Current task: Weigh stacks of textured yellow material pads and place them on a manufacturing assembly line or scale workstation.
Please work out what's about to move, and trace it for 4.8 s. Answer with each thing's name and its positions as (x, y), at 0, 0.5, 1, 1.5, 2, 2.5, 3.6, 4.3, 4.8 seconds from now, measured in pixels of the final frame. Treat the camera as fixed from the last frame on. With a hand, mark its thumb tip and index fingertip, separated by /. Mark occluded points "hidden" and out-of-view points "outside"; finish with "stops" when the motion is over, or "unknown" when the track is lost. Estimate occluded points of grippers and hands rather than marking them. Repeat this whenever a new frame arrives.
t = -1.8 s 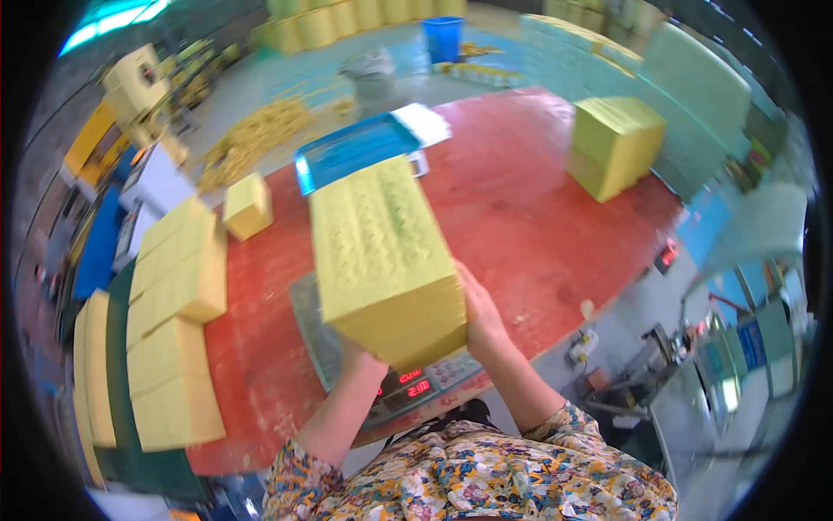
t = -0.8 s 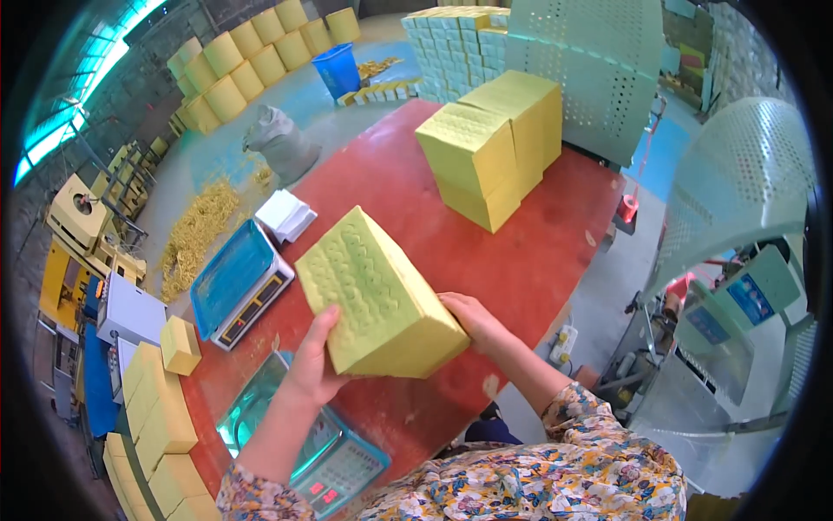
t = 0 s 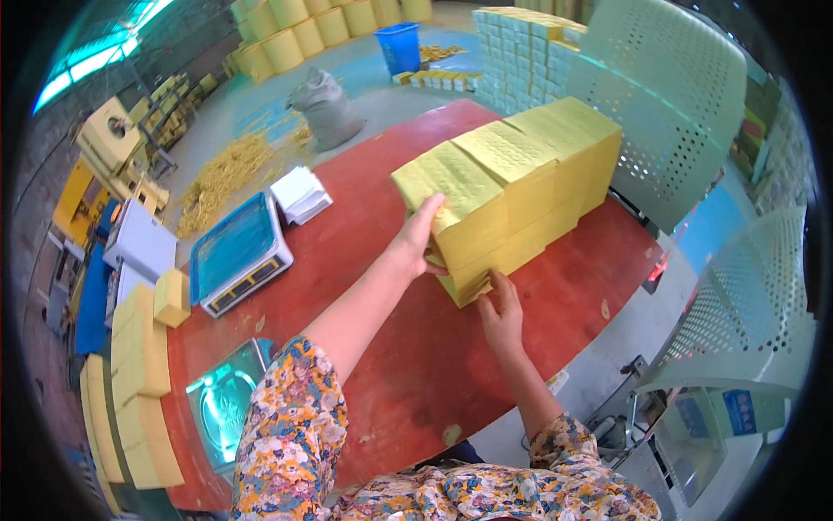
tall stack of yellow embossed paper: (456, 227) (440, 249) stops
stack of yellow embossed paper: (148, 369) (148, 369) (148, 369) (148, 369) (162, 369) (184, 420) (230, 499) (197, 408) (196, 414)
stack of yellow embossed paper: (150, 332) (150, 332) (150, 332) (150, 332) (166, 322) (180, 366) (184, 434) stops
left hand: (440, 191)/(449, 211) (263, 409)/(257, 354) (162, 467)/(162, 451) (144, 358)/(135, 349) (160, 359)/(144, 349) (184, 415)/(164, 402) (223, 509)/(199, 490) (197, 410)/(208, 389) (195, 471)/(213, 461)
right hand: (482, 297)/(493, 274) (300, 414)/(290, 382) (173, 476)/(161, 461) (136, 336)/(135, 319) (148, 320)/(154, 308) (160, 364)/(165, 350) (255, 508)/(252, 503) (204, 435)/(180, 398) (215, 431)/(189, 404)

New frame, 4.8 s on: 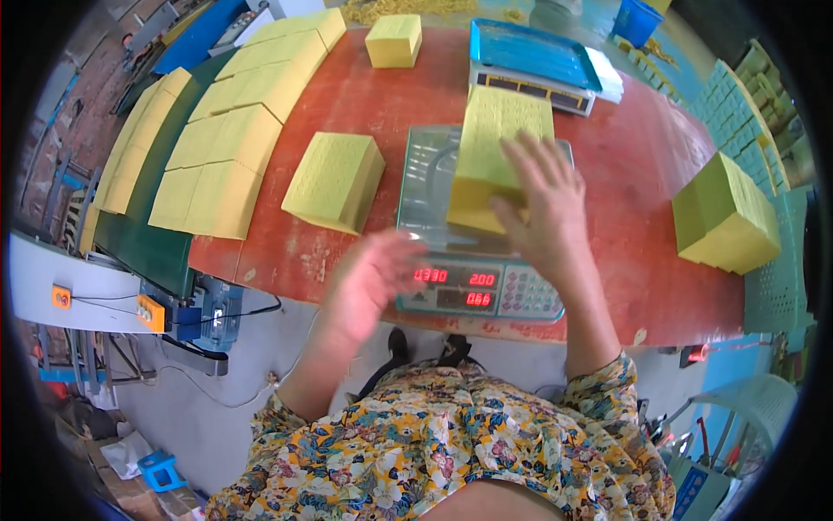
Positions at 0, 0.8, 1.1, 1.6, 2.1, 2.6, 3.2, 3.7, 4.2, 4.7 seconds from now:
stack of yellow embossed paper: (501, 163) (490, 181) (490, 181) (490, 181) (490, 181) (490, 181) (490, 181) (490, 181) (500, 180) (503, 171)
stack of yellow embossed paper: (335, 181) (344, 206) (315, 242) (307, 283) (303, 291) (486, 71) (517, 95) (514, 98) (519, 92) (525, 86)
left hand: (369, 237)/(409, 236) (335, 243)/(338, 188) (283, 269)/(292, 219) (269, 301)/(306, 293) (268, 304)/(292, 292) (414, 40)/(440, 47) (480, 54)/(478, 73) (445, 41)/(459, 60) (454, 102)/(476, 103) (342, 266)/(361, 253)
right hand: (504, 200)/(514, 147) (368, 285)/(358, 256) (337, 217)/(345, 188) (325, 298)/(345, 278) (348, 306)/(364, 290) (569, 112)/(542, 105) (562, 124)/(540, 123) (562, 138)/(545, 130) (570, 109)/(546, 93) (606, 284)/(584, 266)

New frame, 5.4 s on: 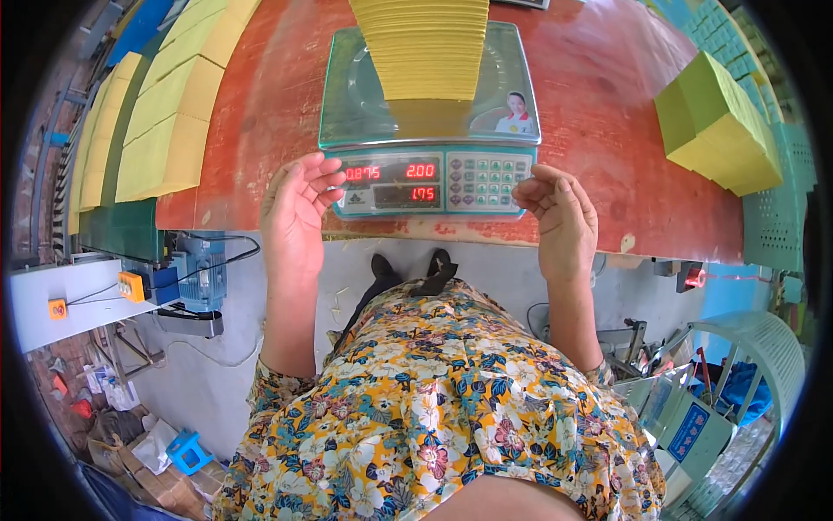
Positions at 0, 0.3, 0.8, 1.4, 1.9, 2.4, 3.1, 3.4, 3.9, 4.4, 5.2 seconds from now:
thin bunch of yellow embossed sheets: hidden hidden hidden outside outside outside (226, 52) (213, 20) outside outside outside
left hand: (294, 169)/(318, 156) (298, 156)/(323, 146) (268, 129)/(289, 122) outside outside outside (196, 102)/(193, 84) (181, 63)/(195, 58) outside outside (161, 87)/(196, 71)
right hand: (563, 181)/(537, 169) (562, 179)/(539, 169) (399, 174)/(375, 180) (231, 34)/(227, 45) (266, 53)/(265, 58) (275, 62)/(272, 62) (249, 70)/(256, 52) (241, 36)/(239, 14) outside outside (574, 53)/(558, 26)

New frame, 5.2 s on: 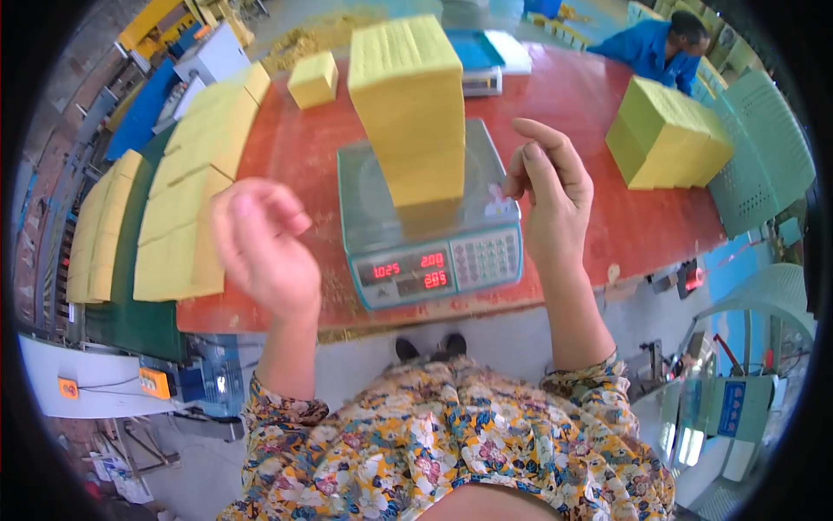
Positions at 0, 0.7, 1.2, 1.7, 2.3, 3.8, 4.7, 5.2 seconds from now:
stack of yellow embossed paper: (423, 169) (423, 169) (423, 169) (427, 175) (464, 209) (623, 168) (619, 155) (604, 147)
stack of yellow embossed paper: (409, 98) (409, 98) (409, 98) (413, 99) (459, 120) (625, 117) (631, 108) (625, 108)
thin bunch of yellow embossed sheets: (401, 49) (401, 49) (401, 49) (409, 63) (464, 92) (622, 102) hidden hidden
left hand: (238, 198)/(265, 189) (235, 271)/(265, 249) (268, 193)/(288, 181) (386, 143)/(399, 136) (426, 152)/(441, 152) (612, 103)/(595, 115) (640, 108)/(608, 109) (314, 228)/(313, 212)
right hand: (527, 144)/(513, 126) (551, 209)/(538, 188) (528, 189)/(515, 175) (481, 137)/(465, 126) (526, 182)/(514, 181) (595, 218)/(591, 215) (610, 188)/(604, 187) (433, 208)/(420, 213)

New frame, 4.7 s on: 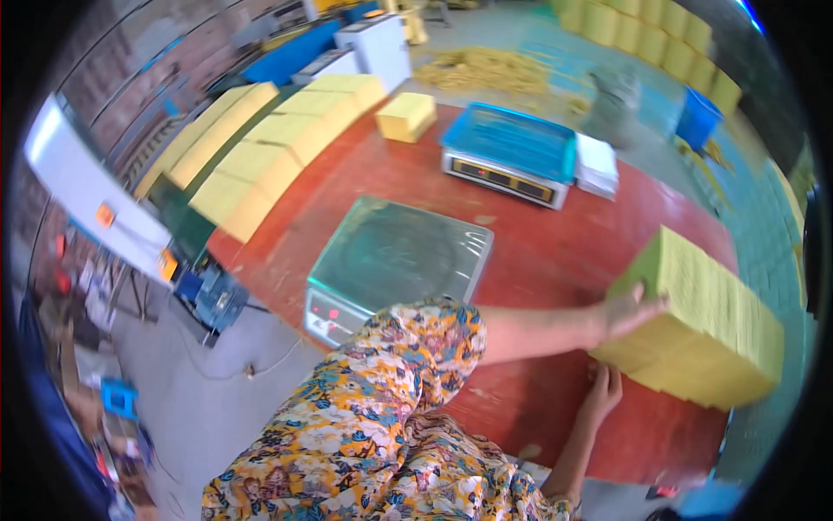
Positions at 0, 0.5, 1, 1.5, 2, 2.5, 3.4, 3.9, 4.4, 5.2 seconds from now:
stack of yellow embossed paper: (627, 339) (615, 323) stops
stack of yellow embossed paper: (238, 212) (238, 212) (238, 217) (238, 228) (257, 282) (263, 299) (338, 250) (373, 252) (277, 225) (259, 278)
stack of yellow embossed paper: (269, 171) (269, 171) (252, 171) (293, 177) (307, 236) (294, 236) (294, 236) (294, 236) (297, 239) (256, 293)
left hand: (668, 300)/(643, 282) (283, 258)/(295, 246) (241, 213)/(233, 195) (249, 227)/(237, 205) (264, 310)/(256, 271) (258, 321)/(255, 282) (335, 236)/(367, 235) (273, 242)/(296, 238) (295, 264)/(285, 223) (230, 296)/(254, 296)
right hand: (603, 366)/(599, 361) (339, 299)/(341, 295) (229, 198)/(232, 181) (261, 185)/(269, 169) (278, 245)/(285, 221) (295, 337)/(289, 330) (323, 260)/(343, 226) (351, 256)/(360, 224) (315, 263)/(316, 217) (254, 308)/(275, 297)

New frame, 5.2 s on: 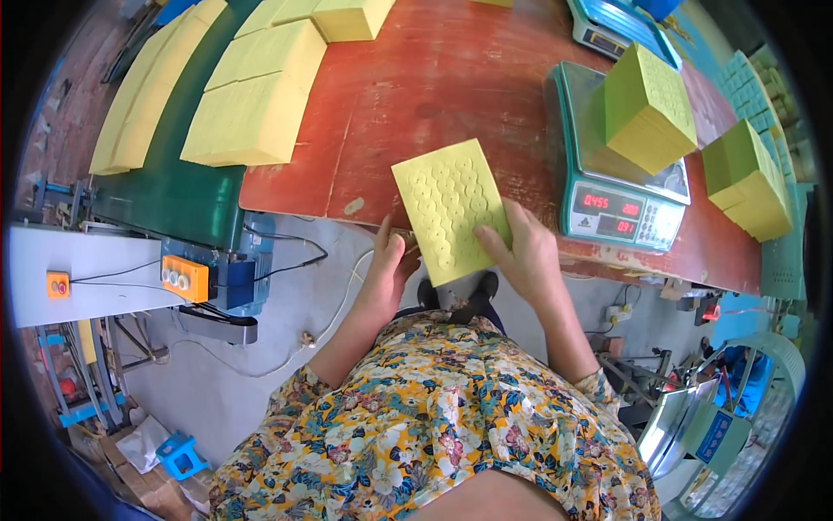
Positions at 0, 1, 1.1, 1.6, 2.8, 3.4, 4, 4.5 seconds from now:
stack of yellow embossed paper: (648, 109) (648, 109) (648, 109) (648, 109) (647, 138) (664, 132) stops
stack of yellow embossed paper: (452, 211) (699, 70) (705, 69) (686, 70) (673, 67) (683, 80) stops
left hand: (396, 238)/(403, 224) (649, 49)/(615, 21) (676, 35)/(637, 8) (684, 28)/(652, 38) (622, 75)/(624, 75) (607, 112)/(600, 105) (522, 267)/(535, 262) (565, 273)/(573, 272)
right hand: (482, 232)/(501, 204) (718, 118)/(684, 94) (725, 105)/(694, 84) (697, 91)/(679, 86) (690, 97)/(664, 79) (697, 193)/(684, 172) (588, 312)/(574, 304) (589, 321)/(575, 312)

